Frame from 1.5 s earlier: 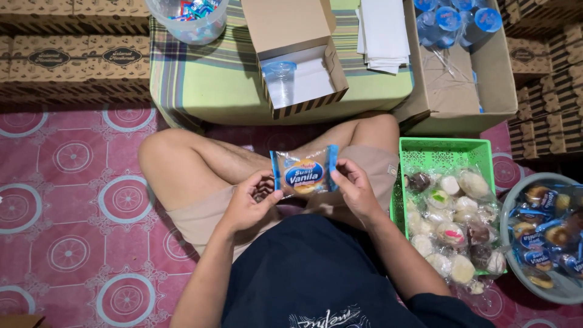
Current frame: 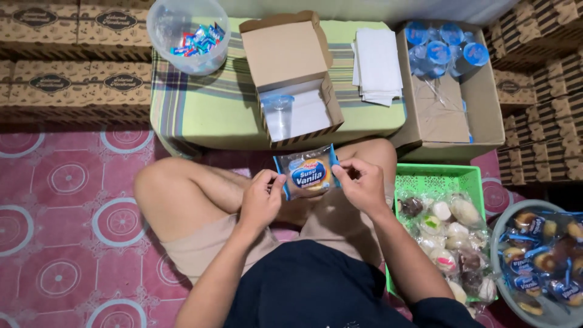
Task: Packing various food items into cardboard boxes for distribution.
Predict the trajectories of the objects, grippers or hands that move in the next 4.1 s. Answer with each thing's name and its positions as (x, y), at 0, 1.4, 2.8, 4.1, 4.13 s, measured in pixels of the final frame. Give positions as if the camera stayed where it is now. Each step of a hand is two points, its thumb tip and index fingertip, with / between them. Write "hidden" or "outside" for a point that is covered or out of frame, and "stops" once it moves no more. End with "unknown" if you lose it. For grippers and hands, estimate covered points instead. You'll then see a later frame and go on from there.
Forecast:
blue Susu Vanila bread packet: (308, 174) (316, 115) stops
white cake in clear wrapper: hidden hidden (475, 195) (473, 175) (474, 173)
left hand: (284, 177)/(281, 184) (311, 133)/(312, 97) (274, 143)/(256, 122) (268, 146)/(259, 129) (268, 147)/(260, 132)
right hand: (333, 168)/(335, 170) (330, 113)/(337, 91) (459, 205)/(472, 200) (470, 189)/(483, 176) (469, 187)/(483, 176)

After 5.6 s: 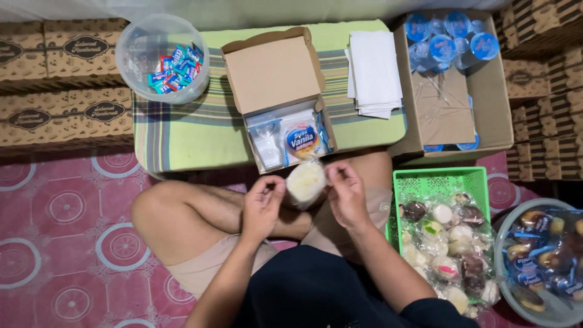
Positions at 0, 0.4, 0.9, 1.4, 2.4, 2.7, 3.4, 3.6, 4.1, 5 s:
white cake in clear wrapper: (306, 181) (304, 183) (306, 183) (308, 193) (297, 200) (302, 196) (284, 187) (286, 185) (289, 188) (294, 168)
left hand: (283, 187)/(284, 183) (279, 193)/(280, 193) (284, 180)/(286, 179) (283, 183)/(285, 184) (292, 203)/(276, 174) (291, 188)/(293, 186) (256, 170)/(261, 176) (256, 173)/(260, 178) (257, 176)/(259, 182) (264, 163)/(269, 167)
right hand: (333, 168)/(329, 167) (331, 171)/(326, 171) (324, 177)/(322, 179) (332, 184)/(322, 184) (307, 195)/(305, 193) (299, 206)/(305, 176) (315, 182)/(313, 177) (313, 183)/(313, 181) (317, 181)/(319, 183) (317, 173)/(319, 147)

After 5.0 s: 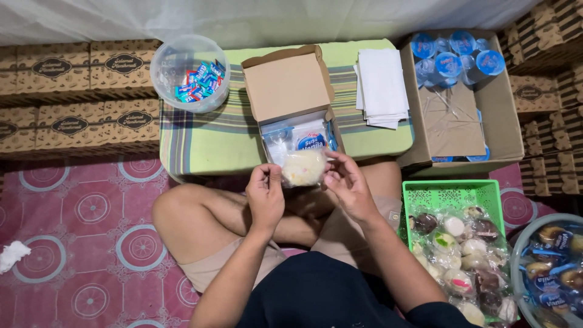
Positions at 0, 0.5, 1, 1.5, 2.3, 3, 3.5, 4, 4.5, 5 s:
white cake in clear wrapper: (303, 168) (314, 150) (314, 120) stops
small blue wrapped candy: hidden hidden hidden hidden hidden (292, 143) (323, 167) (314, 143) stops
left hand: (277, 166)/(281, 171) (292, 154)/(288, 162) (297, 122)/(290, 121) (292, 130)/(291, 127) (209, 88)/(204, 82) (285, 151)/(297, 152) (310, 167)/(313, 138) (307, 147)/(303, 136) (253, 117)/(253, 115) (256, 109)/(256, 108)
right hand: (326, 177)/(328, 152) (335, 158)/(344, 141) (334, 127)/(331, 116) (354, 126)/(353, 123) (362, 137)/(366, 136) (344, 156)/(343, 136) (334, 166)/(335, 144) (326, 141)/(329, 132) (351, 108)/(353, 107) (327, 89)/(324, 87)

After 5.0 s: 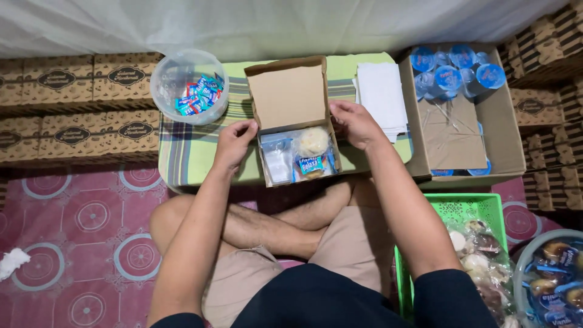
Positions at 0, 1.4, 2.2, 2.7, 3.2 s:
printed cardboard snack box: (296, 142) (303, 158) (296, 171) (171, 198) (115, 144)
left hand: (256, 123)/(256, 121) (301, 201)/(285, 146) (278, 188)/(256, 158) (140, 228)/(131, 229) (87, 165)/(94, 165)
right hand: (327, 105)/(324, 102) (332, 162)/(337, 133) (330, 179)/(340, 152) (274, 237)/(276, 198) (280, 241)/(281, 219)

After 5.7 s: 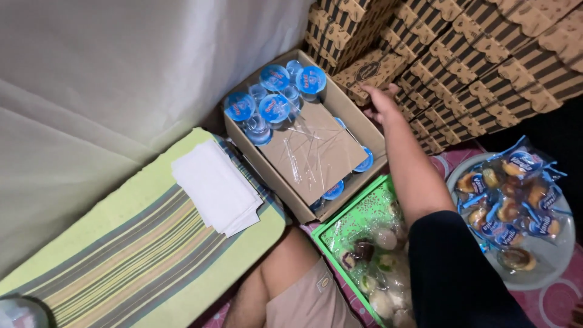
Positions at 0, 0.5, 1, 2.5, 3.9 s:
printed cardboard snack box: (369, 74) (377, 72) (316, 176) outside outside
right hand: (362, 82)/(387, 85) (389, 65)/(410, 71) (373, 180)/(351, 169) outside (245, 210)/(244, 206)

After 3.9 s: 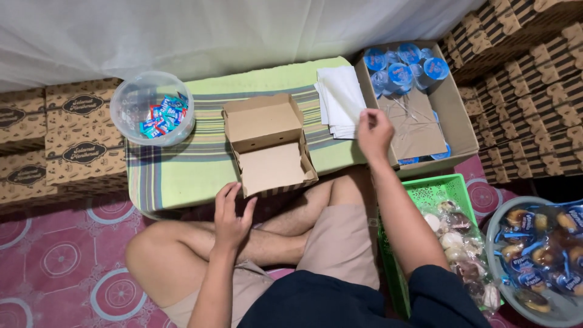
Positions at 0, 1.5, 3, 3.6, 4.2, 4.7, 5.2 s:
white paper napkin: (344, 97) (262, 201) (280, 202) (284, 182) (279, 157) (277, 157) (266, 159)
left hand: (257, 198)/(240, 184) (249, 201)/(273, 182) (283, 213)/(271, 197) (266, 201)/(258, 201) (276, 193)/(246, 190) (250, 148)/(246, 119) (241, 136)/(250, 121)
right hand: (363, 114)/(363, 112) (270, 245)/(273, 219) (282, 226)/(289, 195) (312, 177)/(314, 172) (290, 131)/(286, 127) (276, 128)/(273, 127) (275, 156)/(277, 146)

